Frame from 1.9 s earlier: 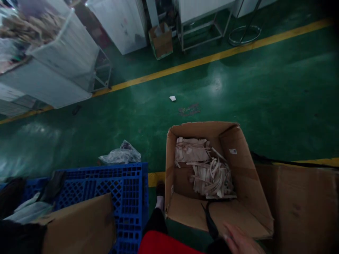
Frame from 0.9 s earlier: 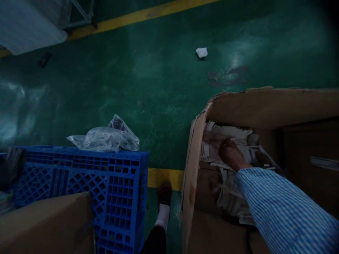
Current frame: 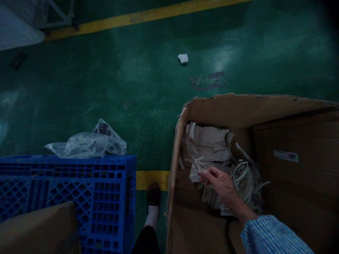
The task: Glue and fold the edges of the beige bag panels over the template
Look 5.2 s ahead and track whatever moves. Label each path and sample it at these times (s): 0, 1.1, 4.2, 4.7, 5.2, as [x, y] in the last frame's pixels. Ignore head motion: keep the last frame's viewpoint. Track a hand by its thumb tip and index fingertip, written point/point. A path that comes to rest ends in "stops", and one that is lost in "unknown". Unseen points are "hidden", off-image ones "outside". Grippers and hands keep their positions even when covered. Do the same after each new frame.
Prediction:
knotted bundle tie with small white tag: [197, 169] [188, 184] [216, 224] [208, 213] [185, 193]
left hand: [180, 191]/[182, 188] [187, 195]/[186, 190] [226, 209]/[218, 209] [224, 201]/[214, 197] [190, 188]/[185, 180]
right hand: [202, 169]/[201, 177] [192, 177]/[193, 179] [251, 164]/[249, 167] [238, 150]/[236, 152] [221, 190]/[223, 187]

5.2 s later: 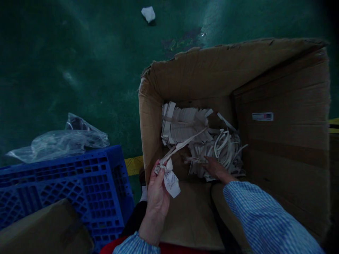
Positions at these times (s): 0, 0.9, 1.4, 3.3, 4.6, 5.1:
beige tie strip with handwritten paper tag: [195, 161] [207, 184] [203, 180] [211, 182] stops
knotted bundle tie with small white tag: [168, 171] [172, 145] stops
left hand: [163, 169]/[159, 161] [192, 185]/[186, 180] [209, 190]/[202, 183] [200, 182]/[200, 176] stops
right hand: [202, 163]/[204, 159] [212, 191]/[211, 196] [205, 198]/[199, 199] [244, 166]/[242, 167] unknown

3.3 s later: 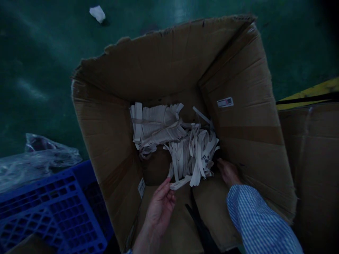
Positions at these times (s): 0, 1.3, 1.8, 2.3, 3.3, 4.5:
beige tie strip with handwritten paper tag: [180, 183] [179, 185] [179, 185] [180, 185] [185, 188] [170, 188]
long black strap: [216, 167] hidden hidden [195, 171] stops
left hand: [169, 187]/[169, 179] [168, 188]/[168, 181] [168, 188]/[169, 181] [170, 189]/[170, 183] [178, 194]/[175, 189] [164, 190]/[161, 186]

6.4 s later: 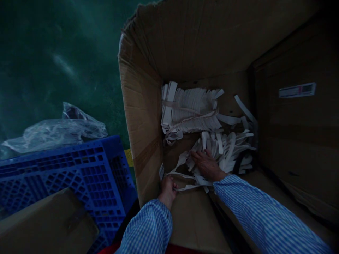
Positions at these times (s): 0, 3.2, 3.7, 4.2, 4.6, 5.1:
beige tie strip with handwritten paper tag: [183, 179] outside hidden hidden hidden hidden
loose pile of beige strips: [222, 152] [223, 172] stops
right hand: [197, 163]/[191, 158] outside unknown

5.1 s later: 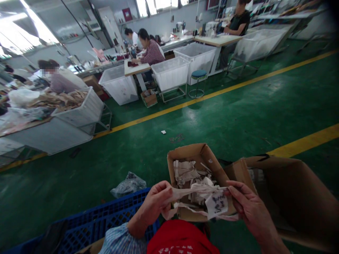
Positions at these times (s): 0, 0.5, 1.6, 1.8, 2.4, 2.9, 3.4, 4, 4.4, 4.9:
beige tie strip with handwritten paper tag: [204, 196] [199, 202] [189, 197] [191, 198] [191, 193] [208, 193] [208, 186] [196, 194] [192, 192] [195, 198]
right hand: [230, 188]/[229, 184] [216, 203]/[212, 195] [203, 214]/[201, 211] [206, 204]/[204, 197] [200, 196]/[201, 200] [217, 184]/[218, 188] [213, 182]/[215, 183] unknown

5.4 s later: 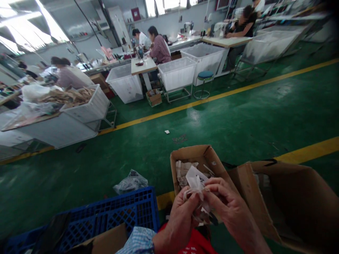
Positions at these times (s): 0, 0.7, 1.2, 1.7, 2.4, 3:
beige tie strip with handwritten paper tag: [198, 188] [202, 199] [199, 198] [208, 205] [211, 203] [203, 210]
left hand: [198, 191]/[197, 197] [201, 188]/[205, 199] [194, 185]/[202, 190] [207, 196]/[203, 207] [206, 204]/[209, 200] [203, 199]/[196, 203]
right hand: [205, 191]/[203, 193] [210, 187]/[210, 192] [211, 188]/[206, 189] [221, 202]/[220, 207] [213, 211]/[209, 210] [221, 201]/[217, 192]

